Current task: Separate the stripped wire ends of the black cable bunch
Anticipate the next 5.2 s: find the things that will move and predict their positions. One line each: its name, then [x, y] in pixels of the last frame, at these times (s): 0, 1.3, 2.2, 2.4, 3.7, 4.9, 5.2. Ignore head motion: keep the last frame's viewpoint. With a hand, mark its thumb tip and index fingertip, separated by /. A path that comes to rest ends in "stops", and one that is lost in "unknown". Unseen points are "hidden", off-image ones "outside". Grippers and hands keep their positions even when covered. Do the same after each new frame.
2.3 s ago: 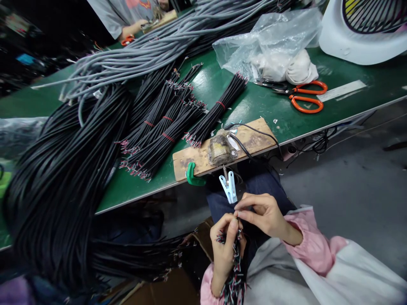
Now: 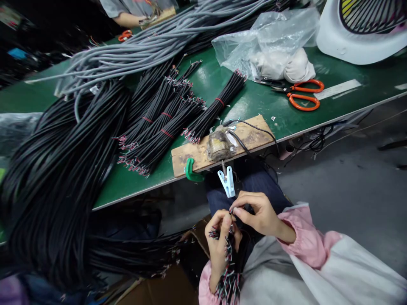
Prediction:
black cable bunch with stripped ends: [229, 266] [224, 251] [223, 241] [225, 257] [232, 268] [227, 258] [228, 260]
left hand: [229, 215]/[232, 225] [230, 212]/[230, 214] [232, 205]/[233, 213] [237, 212]/[238, 225] [239, 220]/[241, 230] [235, 210]/[238, 227] [236, 212]/[240, 223]
right hand: [235, 210]/[231, 213] [233, 171]/[219, 187] [241, 171]/[230, 190] [238, 193]/[237, 196] [239, 215]/[238, 216] [240, 211]/[234, 208] [241, 209]/[235, 210]

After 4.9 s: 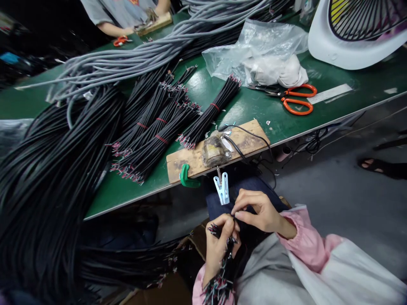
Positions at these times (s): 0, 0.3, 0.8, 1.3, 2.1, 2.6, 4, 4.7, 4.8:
black cable bunch with stripped ends: [223, 268] [224, 270] [231, 272] [222, 277] [217, 278] [218, 278] [223, 272] [226, 274] [227, 275]
left hand: [232, 217]/[235, 234] [232, 219]/[236, 229] [241, 229]/[238, 235] [232, 228]/[237, 241] [226, 229]/[235, 243] [226, 228]/[232, 241] [232, 222]/[234, 232] [231, 225]/[235, 236] [230, 226]/[235, 237]
right hand: [236, 218]/[230, 214] [237, 216]/[231, 216] [243, 221]/[239, 225] [238, 234]/[231, 224] [231, 227]/[229, 227] [234, 226]/[228, 226] [235, 216]/[231, 220] [233, 218]/[230, 223] [234, 218]/[232, 223]

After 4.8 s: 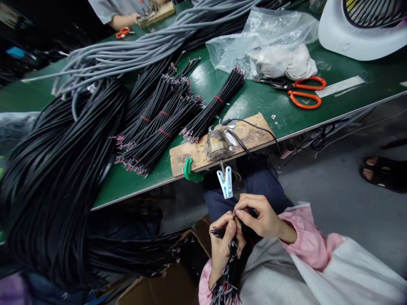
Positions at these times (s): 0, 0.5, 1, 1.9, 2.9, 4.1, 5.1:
black cable bunch with stripped ends: [230, 267] [234, 269] [225, 270] [223, 254] [226, 246] [215, 236] [222, 273]
left hand: [233, 220]/[238, 231] [234, 220]/[241, 233] [229, 220]/[235, 237] [230, 218]/[233, 227] [235, 217]/[234, 221] [229, 204]/[230, 210] [237, 232]/[238, 234]
right hand: [237, 212]/[235, 217] [234, 218]/[236, 220] [235, 215]/[235, 218] [237, 194]/[234, 196] [234, 184]/[233, 191] [235, 169]/[226, 189] [238, 225]/[242, 232]

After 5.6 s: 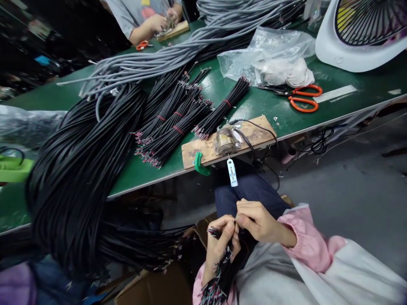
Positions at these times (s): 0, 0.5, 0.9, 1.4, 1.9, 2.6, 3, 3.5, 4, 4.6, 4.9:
black cable bunch with stripped ends: [224, 269] [213, 267] [223, 266] [231, 266] [235, 259] [234, 259] [233, 261] [231, 261] [235, 259] [237, 254] [237, 252]
left hand: [235, 221]/[237, 230] [222, 218]/[227, 228] [226, 220]/[231, 229] [233, 220]/[237, 231] [233, 214]/[236, 226] [235, 216]/[236, 227] [236, 217]/[239, 230] [231, 213]/[235, 232] [233, 213]/[236, 229] [234, 213]/[237, 222] [233, 211]/[237, 221]
right hand: [237, 219]/[244, 230] [226, 216]/[223, 215] [234, 214]/[229, 213] [240, 216]/[235, 218] [239, 211]/[238, 217] [238, 208]/[238, 214] [238, 211]/[239, 216] [240, 206]/[236, 210] [239, 211]/[238, 212] [239, 201]/[238, 209] [236, 204]/[234, 209]

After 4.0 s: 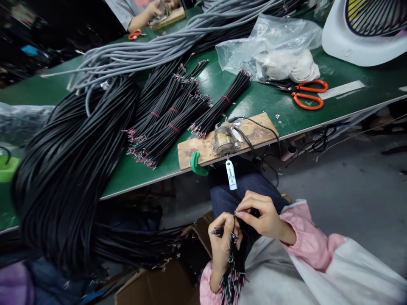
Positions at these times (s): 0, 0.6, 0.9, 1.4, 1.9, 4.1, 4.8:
black cable bunch with stripped ends: [233, 265] [236, 260] [236, 258] [241, 256] [235, 247] [240, 260] [236, 257]
left hand: [232, 215]/[235, 232] [233, 216]/[236, 225] [232, 213]/[235, 224] [235, 215]/[234, 206] [230, 212]/[230, 216] [240, 222]/[243, 218] [237, 216]/[239, 221]
right hand: [238, 214]/[237, 215] [238, 203]/[237, 212] [235, 207]/[233, 212] [235, 208]/[233, 209] [237, 179]/[234, 187] unknown

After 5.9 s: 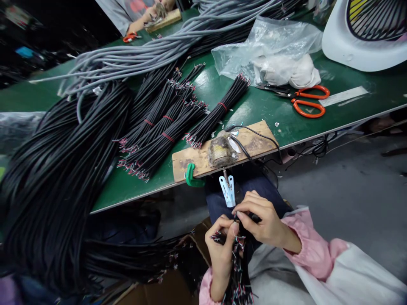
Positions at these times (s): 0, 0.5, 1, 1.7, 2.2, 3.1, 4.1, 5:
black cable bunch with stripped ends: [239, 269] [238, 270] [238, 270] [232, 269] [225, 259] [225, 253] [232, 272] [232, 271]
left hand: [235, 224]/[235, 234] [234, 225]/[234, 234] [235, 225]/[234, 233] [238, 227]/[241, 230] [227, 218]/[226, 219] [233, 216]/[234, 219] [234, 222]/[235, 229] [232, 220]/[236, 235]
right hand: [238, 213]/[234, 217] [237, 213]/[234, 215] [240, 213]/[239, 219] [239, 219]/[240, 222] [222, 182]/[226, 193] [239, 183]/[234, 200] [238, 215]/[234, 219] [240, 216]/[234, 217]

